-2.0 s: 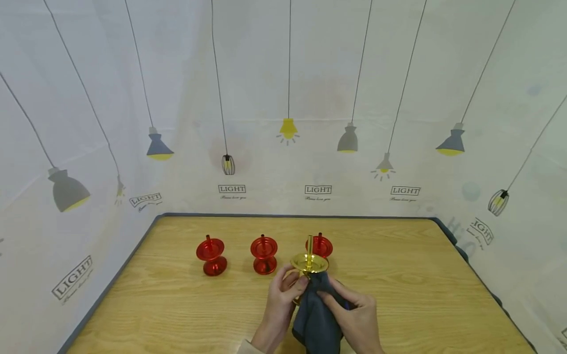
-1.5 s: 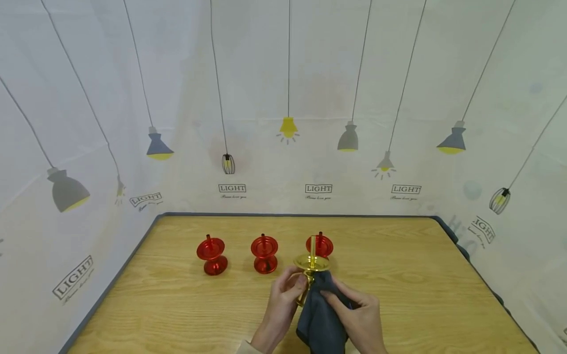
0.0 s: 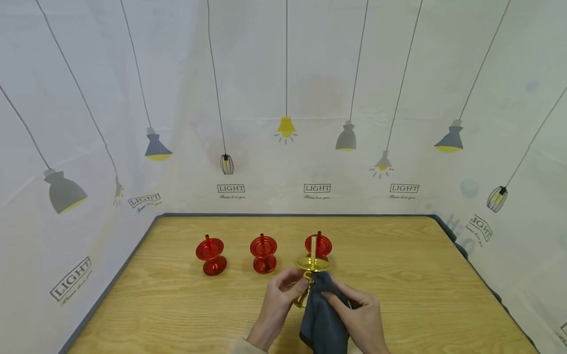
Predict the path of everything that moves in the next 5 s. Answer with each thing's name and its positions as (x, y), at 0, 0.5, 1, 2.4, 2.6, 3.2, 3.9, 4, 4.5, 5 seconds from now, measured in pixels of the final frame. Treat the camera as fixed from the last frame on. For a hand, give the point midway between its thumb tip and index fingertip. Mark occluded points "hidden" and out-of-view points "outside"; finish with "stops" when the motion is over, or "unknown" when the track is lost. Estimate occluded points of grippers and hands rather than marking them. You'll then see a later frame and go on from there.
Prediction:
gold candlestick holder: (311, 268) (311, 268) (311, 271) (311, 271) (312, 271) (316, 270) (310, 273) (310, 273) (311, 276) (310, 280)

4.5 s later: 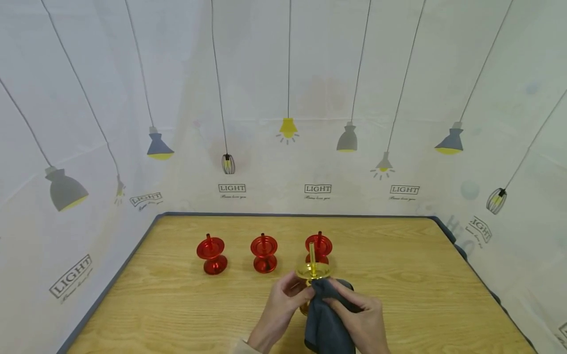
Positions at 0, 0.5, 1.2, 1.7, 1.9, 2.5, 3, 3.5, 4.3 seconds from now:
gold candlestick holder: (312, 275) (311, 280) (312, 284) (313, 282) (314, 278) (344, 275) (360, 264) (365, 255) (368, 253)
dark gray cloth: (327, 322) (328, 324) (329, 325) (333, 319) (334, 316) (370, 312) (386, 311) (390, 313) (390, 315)
left hand: (314, 272) (312, 277) (312, 280) (312, 276) (314, 272) (340, 269) (357, 258) (362, 252) (362, 249)
right hand: (325, 281) (324, 285) (327, 284) (331, 277) (336, 275) (376, 270) (390, 271) (392, 274) (394, 277)

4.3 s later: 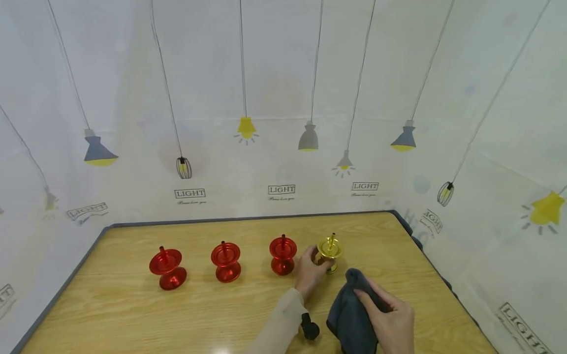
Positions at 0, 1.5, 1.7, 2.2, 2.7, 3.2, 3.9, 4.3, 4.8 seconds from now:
dark gray cloth: (353, 314) (334, 313) (334, 314) (325, 315) (316, 311) (316, 302) (310, 307) (310, 311) (311, 311)
red candlestick holder: (283, 254) (281, 254) (282, 255) (278, 267) (273, 288) (269, 296) (276, 297) (278, 300) (278, 303)
left hand: (328, 248) (286, 250) (287, 251) (285, 262) (283, 279) (283, 289) (287, 295) stops
right hand: (356, 275) (337, 275) (336, 275) (326, 276) (319, 270) (321, 259) (309, 267) (308, 270) (307, 273)

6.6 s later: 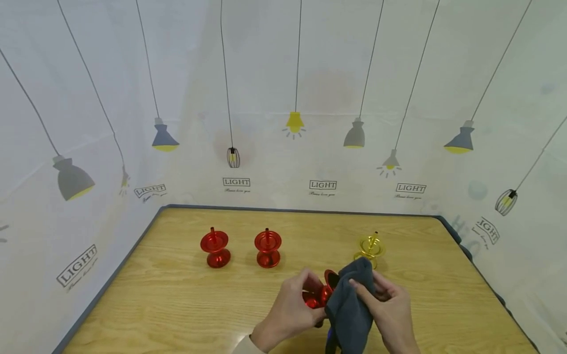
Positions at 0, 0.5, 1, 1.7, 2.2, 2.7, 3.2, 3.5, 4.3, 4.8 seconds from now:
dark gray cloth: (350, 306) (351, 307) (350, 308) (348, 307) (345, 308) (345, 309) (348, 311) (348, 310) (339, 310) (336, 308)
red candlestick holder: (325, 292) (325, 294) (325, 297) (324, 294) (322, 293) (322, 295) (323, 300) (321, 297) (310, 285) (311, 283)
left hand: (326, 292) (327, 295) (329, 297) (328, 296) (326, 288) (326, 293) (327, 295) (323, 293) (315, 282) (316, 281)
right hand: (350, 267) (349, 269) (349, 270) (349, 268) (347, 267) (348, 269) (348, 273) (350, 271) (333, 286) (331, 288)

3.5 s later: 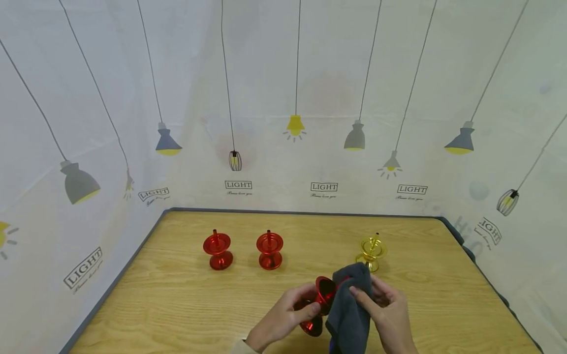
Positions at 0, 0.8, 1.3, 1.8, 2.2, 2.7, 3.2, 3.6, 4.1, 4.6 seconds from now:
dark gray cloth: (349, 311) (340, 310) stops
red candlestick holder: (322, 298) (311, 285) (312, 284) stops
left hand: (324, 293) (316, 283) (317, 281) (316, 280) (314, 284) (321, 284) (319, 281) (312, 282) (320, 281) (319, 283)
right hand: (350, 272) (334, 286) (332, 288) (335, 290) (334, 292) (335, 284) stops

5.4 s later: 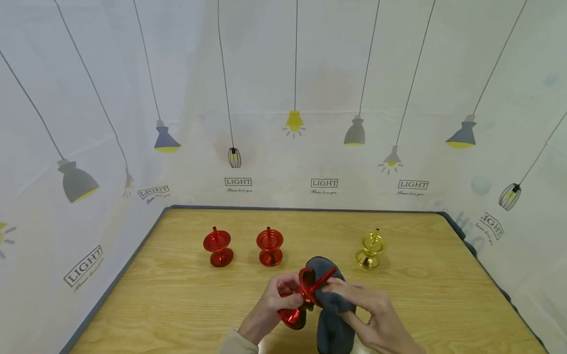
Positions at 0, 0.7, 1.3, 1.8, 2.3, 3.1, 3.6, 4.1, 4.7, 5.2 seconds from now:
red candlestick holder: (306, 292) (308, 295) (309, 293) (310, 297) (316, 292) (318, 285) (314, 285) (315, 285) (309, 279) (312, 280)
left hand: (306, 285) (309, 286) (312, 286) (309, 285) (318, 287) (319, 278) (316, 278) (312, 279) (312, 276) (315, 274)
right hand: (329, 291) (330, 292) (333, 293) (334, 294) (338, 289) (338, 286) (335, 284) (332, 282) stops

